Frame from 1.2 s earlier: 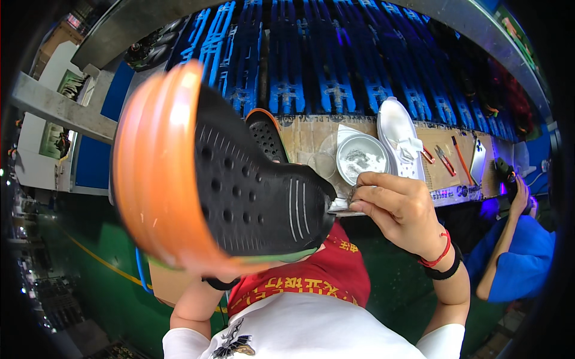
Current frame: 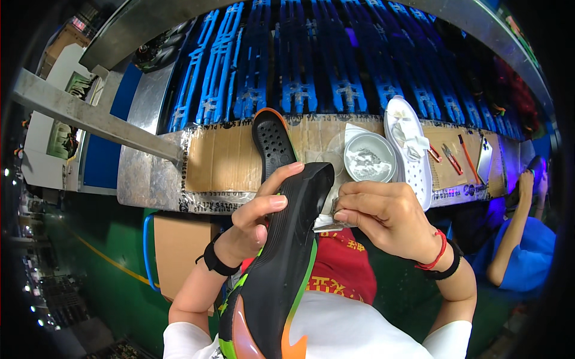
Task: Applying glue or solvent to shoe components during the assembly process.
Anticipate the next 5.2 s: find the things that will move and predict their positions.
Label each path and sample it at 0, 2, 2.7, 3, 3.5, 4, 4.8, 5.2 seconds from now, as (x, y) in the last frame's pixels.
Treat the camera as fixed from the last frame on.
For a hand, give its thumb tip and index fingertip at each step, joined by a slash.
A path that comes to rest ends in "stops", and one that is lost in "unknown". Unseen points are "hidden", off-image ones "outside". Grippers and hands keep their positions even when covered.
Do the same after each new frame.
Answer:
black shoe sole with orange and green trim: (280, 265) (318, 133) hidden hidden hidden hidden hidden hidden
black shoe sole with orange and green trim: (274, 148) (274, 148) (274, 148) (274, 148) (265, 167) (250, 171) (268, 246) (264, 246)
metal clip applicator with white pad: (332, 223) (393, 162) (442, 192) (386, 172) (367, 165) (362, 180) (345, 207) (355, 186)
left hand: (250, 236)/(282, 204) (347, 255)/(319, 150) (453, 137)/(430, 53) (273, 195)/(251, 170) (240, 181)/(276, 178) (314, 229)/(309, 185) (278, 174)/(275, 161) (245, 167)/(288, 165)
right hand: (344, 215)/(343, 207) (414, 168)/(420, 161) (452, 194)/(452, 190) (397, 177)/(399, 173) (374, 167)/(376, 165) (375, 176)/(376, 170) (357, 203)/(359, 196) (367, 190)/(369, 182)

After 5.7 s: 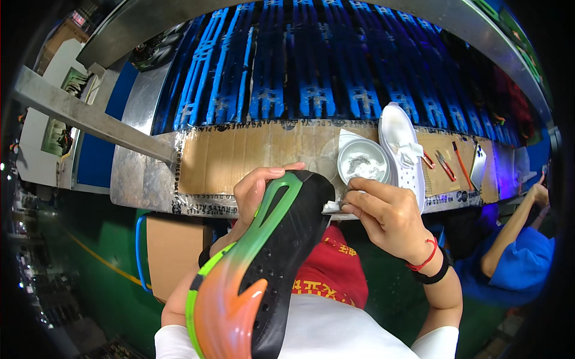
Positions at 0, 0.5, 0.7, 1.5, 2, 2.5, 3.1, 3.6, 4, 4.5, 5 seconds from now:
black shoe sole with orange and green trim: (262, 256) (272, 257) (274, 255) (293, 156) (291, 158) (261, 158) (249, 166) (328, 154) hidden hidden hidden
metal clip applicator with white pad: (338, 209) (328, 224) (326, 227) (329, 195) (329, 197) (376, 184) (398, 204) (442, 200) (471, 227) (442, 209) (422, 193)
left hand: (256, 185)/(283, 172) (271, 188)/(280, 171) (256, 184)/(279, 168) (310, 259)/(266, 152) (309, 256)/(268, 151) (293, 247)/(269, 162) (281, 247)/(282, 180) (343, 257)/(351, 166) unknown
right hand: (352, 207)/(351, 197) (341, 218)/(340, 209) (338, 220)/(337, 211) (346, 193)/(349, 185) (346, 201)/(345, 190) (384, 186)/(386, 177) (410, 198)/(411, 193) (449, 203)/(450, 195) (476, 232)/(477, 225) (449, 212)/(449, 208) (430, 191)/(433, 190)

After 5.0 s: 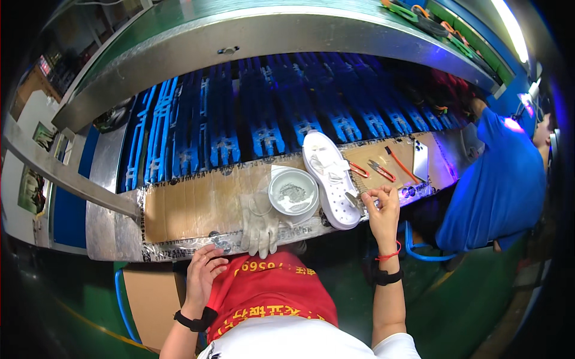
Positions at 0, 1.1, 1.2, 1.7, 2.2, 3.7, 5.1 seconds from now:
metal clip applicator with white pad: (358, 200) (347, 195) (345, 196) (329, 200) stops
left hand: (203, 257)/(212, 247) (214, 269)/(216, 279) (222, 274)/(213, 285) (152, 294)/(150, 294) (192, 262)/(199, 245) (177, 253)/(236, 244) (184, 296)/(239, 250)
right hand: (365, 196)/(369, 194) (352, 205)/(355, 207) (344, 208)/(349, 218) (330, 308)/(331, 290) (296, 217)/(285, 235) (254, 241)/(249, 237) (240, 278)/(245, 286)

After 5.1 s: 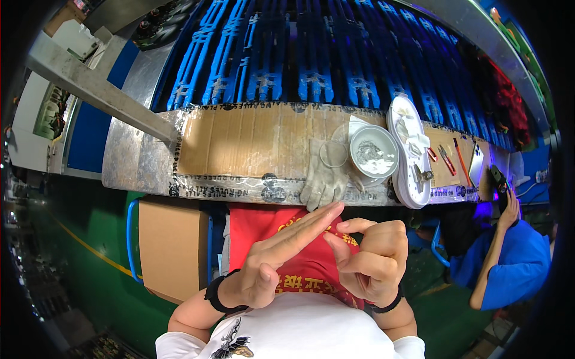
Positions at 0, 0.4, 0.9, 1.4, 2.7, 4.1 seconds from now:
left hand: (263, 273)/(330, 209) (272, 288)/(332, 214) (292, 296)/(332, 217) (292, 290)/(336, 221) (325, 229)/(339, 199) unknown
right hand: (321, 245)/(342, 260) (328, 271)/(329, 258) (325, 251)/(331, 269) (328, 248)/(336, 271) (338, 216)/(334, 223) (333, 217)/(334, 225)

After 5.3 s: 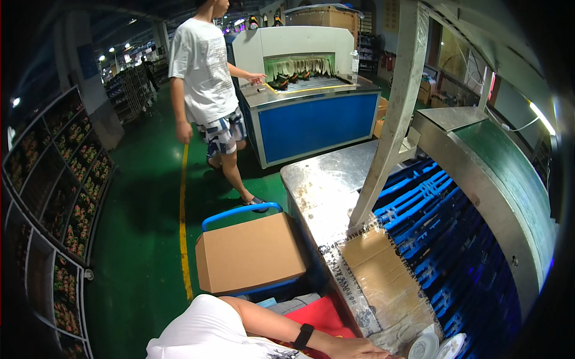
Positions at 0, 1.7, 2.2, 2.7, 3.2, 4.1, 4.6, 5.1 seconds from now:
left hand: (383, 358)/(384, 358) (379, 357)/outside (379, 357)/outside (379, 356)/outside (378, 354)/(381, 357) (352, 355)/(355, 357) (370, 346)/(368, 352) (378, 353)/outside
right hand: (381, 358)/outside (378, 353)/(378, 357) (372, 353)/(377, 355) (368, 354)/(375, 356) (369, 354)/(373, 356) (363, 354)/(372, 348) stops

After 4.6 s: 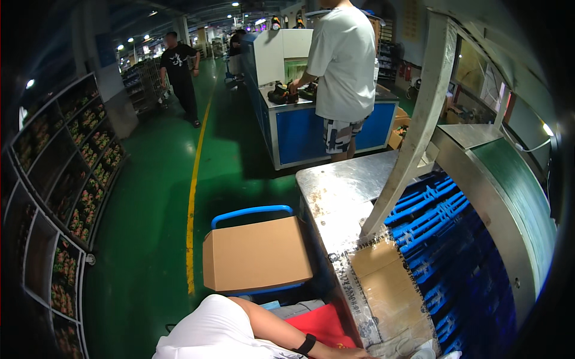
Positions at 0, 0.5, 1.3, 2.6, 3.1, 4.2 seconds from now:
left hand: (368, 356)/outside outside outside outside outside (371, 353)/(379, 352)

